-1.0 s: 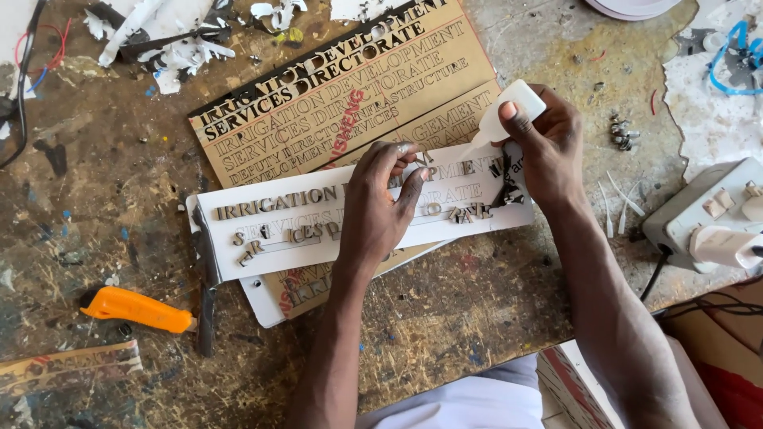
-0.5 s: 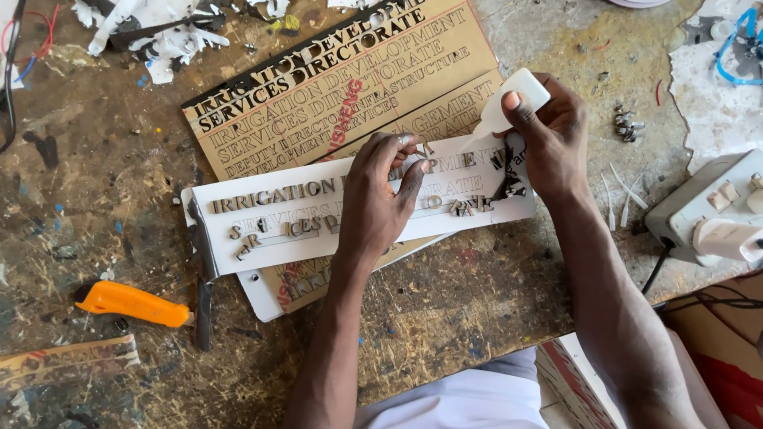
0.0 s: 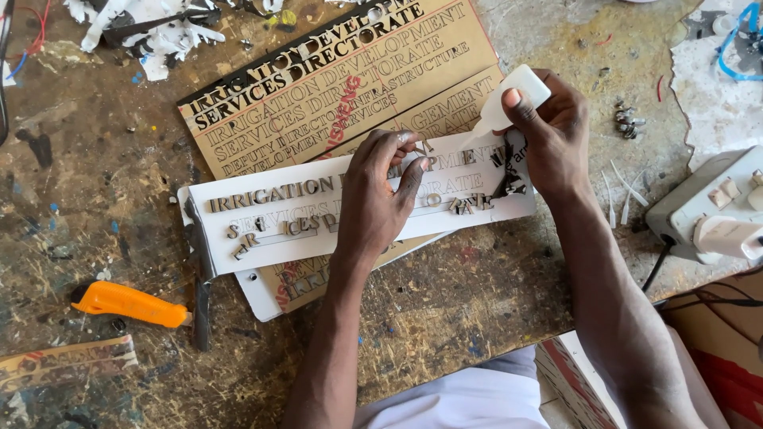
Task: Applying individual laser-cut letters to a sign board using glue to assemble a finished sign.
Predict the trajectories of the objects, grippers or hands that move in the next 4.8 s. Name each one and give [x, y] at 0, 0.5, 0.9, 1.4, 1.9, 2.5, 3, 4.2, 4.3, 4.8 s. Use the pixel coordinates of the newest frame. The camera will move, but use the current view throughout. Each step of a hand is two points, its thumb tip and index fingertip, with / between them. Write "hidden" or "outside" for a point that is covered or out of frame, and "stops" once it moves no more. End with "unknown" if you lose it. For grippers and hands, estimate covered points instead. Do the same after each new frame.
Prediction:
white plastic glue bottle: [515, 98] [520, 94] [521, 91] [521, 91] [522, 91] [523, 92] [521, 95] [533, 91] stops
right hand: [506, 93]/[501, 94] [513, 91]/[509, 94] [515, 90]/[511, 91] [515, 90]/[512, 88] [515, 89]/[513, 89] [516, 91]/[513, 91] [515, 91]/[511, 92] [528, 85]/[524, 92] [524, 87]/[524, 94] [521, 89]/[519, 92]

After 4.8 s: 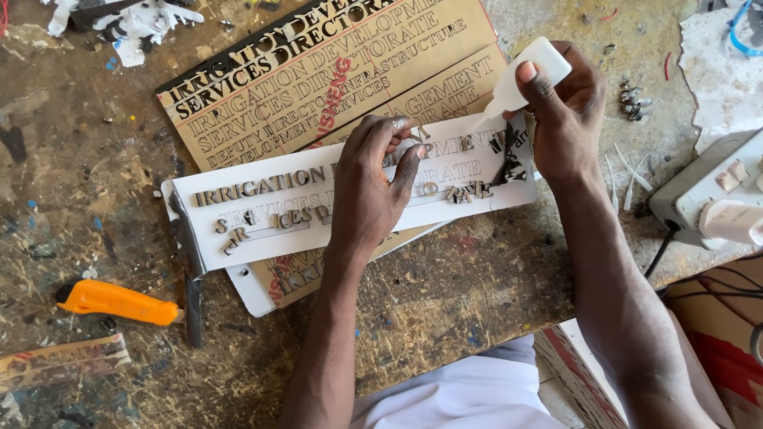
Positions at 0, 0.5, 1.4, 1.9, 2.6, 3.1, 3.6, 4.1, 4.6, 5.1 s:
white plastic glue bottle: [531, 74] [531, 72] [535, 67] [533, 68] [538, 66] [611, 34] [584, 28] [575, 32] stops
small laser-cut letter: [423, 132] [422, 133] [422, 133] [423, 133] [424, 133] [424, 134] [432, 142] [444, 135] [458, 141] [460, 144]
left hand: [418, 146]/[415, 128] [418, 145]/[415, 129] [417, 145]/[414, 129] [417, 144]/[414, 127] [417, 144]/[414, 127] [420, 145]/[418, 126] [425, 151]/[422, 125] [438, 154]/[437, 122] [439, 153]/[435, 117] [430, 148]/[429, 127]
right hand: [522, 69]/[521, 72] [525, 68]/[523, 70] [529, 65]/[528, 67] [527, 65]/[526, 68] [539, 64]/[537, 63] [583, 43]/[615, 12] [596, 71]/[625, 19] [449, 155]/[443, 130] [454, 155]/[452, 129] [455, 154]/[455, 135]

